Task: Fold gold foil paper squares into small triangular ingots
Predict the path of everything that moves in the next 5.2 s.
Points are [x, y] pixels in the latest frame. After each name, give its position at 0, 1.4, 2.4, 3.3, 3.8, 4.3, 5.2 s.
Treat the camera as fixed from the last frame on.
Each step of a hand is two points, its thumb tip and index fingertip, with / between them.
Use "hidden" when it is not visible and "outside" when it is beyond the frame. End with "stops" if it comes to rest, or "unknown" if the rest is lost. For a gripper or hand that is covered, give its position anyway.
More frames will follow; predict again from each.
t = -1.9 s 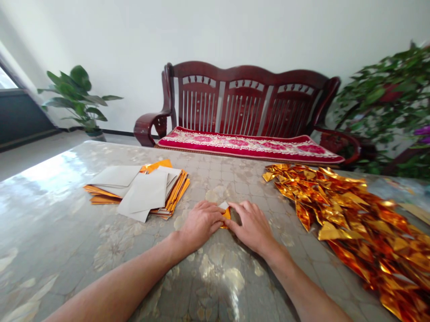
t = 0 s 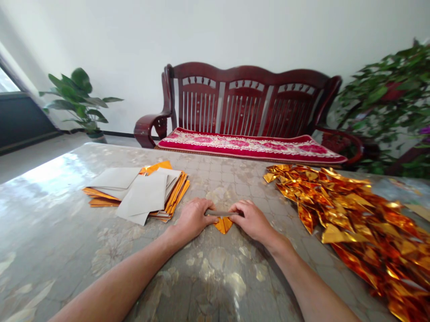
folded gold foil paper: [224, 222] [223, 224] [225, 233] [225, 223] stops
left hand: [216, 218]/[213, 214] [216, 219]/[208, 225] [218, 227]/[211, 225] [220, 224]/[221, 222] [219, 219]/[222, 221] stops
right hand: [233, 216]/[229, 216] [233, 222]/[228, 222] [234, 225]/[232, 223] [228, 225]/[227, 221] [235, 221]/[232, 222] [232, 222]/[227, 220] [232, 220]/[228, 220]

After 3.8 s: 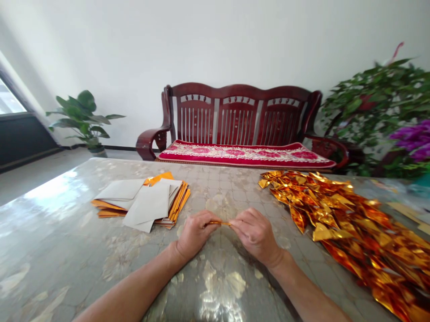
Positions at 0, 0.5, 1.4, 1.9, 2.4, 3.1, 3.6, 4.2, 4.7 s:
folded gold foil paper: [223, 224] [223, 222] [224, 223] [225, 223] [224, 212] [229, 228] [226, 229] stops
left hand: [219, 222]/[221, 225] [218, 220]/[222, 223] [218, 220]/[223, 225] [224, 222]/[223, 224] [216, 215]/[217, 218] [224, 220]/[227, 213] [223, 218]/[221, 224] stops
right hand: [233, 223]/[230, 224] [230, 224]/[226, 223] [230, 222]/[227, 223] [232, 222]/[232, 225] [247, 208]/[242, 207] [231, 216]/[235, 229] [227, 219]/[224, 217] [229, 218]/[224, 222] [228, 219]/[224, 223]

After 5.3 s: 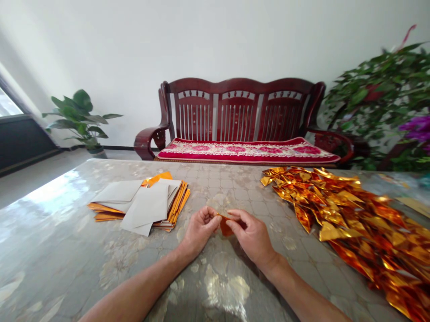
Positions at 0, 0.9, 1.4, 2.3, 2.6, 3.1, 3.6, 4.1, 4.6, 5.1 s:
folded gold foil paper: [226, 224] [221, 216] [222, 216] [221, 216] [221, 215] [222, 216] [224, 220] [224, 222] [225, 225] [226, 225]
left hand: [224, 216]/[217, 219] [213, 208]/[208, 211] [214, 209]/[210, 213] [215, 210]/[213, 216] [216, 210]/[214, 215] [218, 210]/[215, 216] [221, 215]/[218, 219] [217, 218]/[219, 213] [217, 223]/[225, 223] [217, 224]/[223, 226]
right hand: [230, 220]/[227, 214] [236, 213]/[234, 212] [237, 213]/[234, 215] [244, 205]/[236, 210] [238, 211]/[232, 206] [236, 211]/[232, 206] [237, 215]/[232, 212] [237, 220]/[232, 220] stops

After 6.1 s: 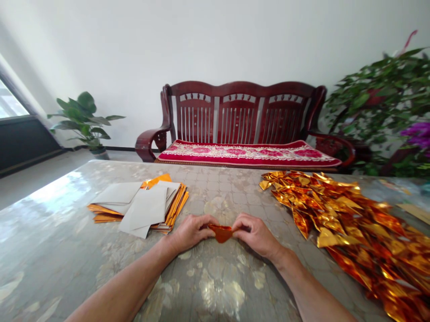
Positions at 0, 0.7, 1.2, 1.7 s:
folded gold foil paper: [222, 233] [223, 227] [223, 223] [223, 222]
left hand: [217, 233]/[218, 229] [213, 224]/[210, 231] stops
right hand: [234, 233]/[231, 234] [235, 229]/[229, 233] [234, 224]/[229, 227] [233, 224]/[228, 228]

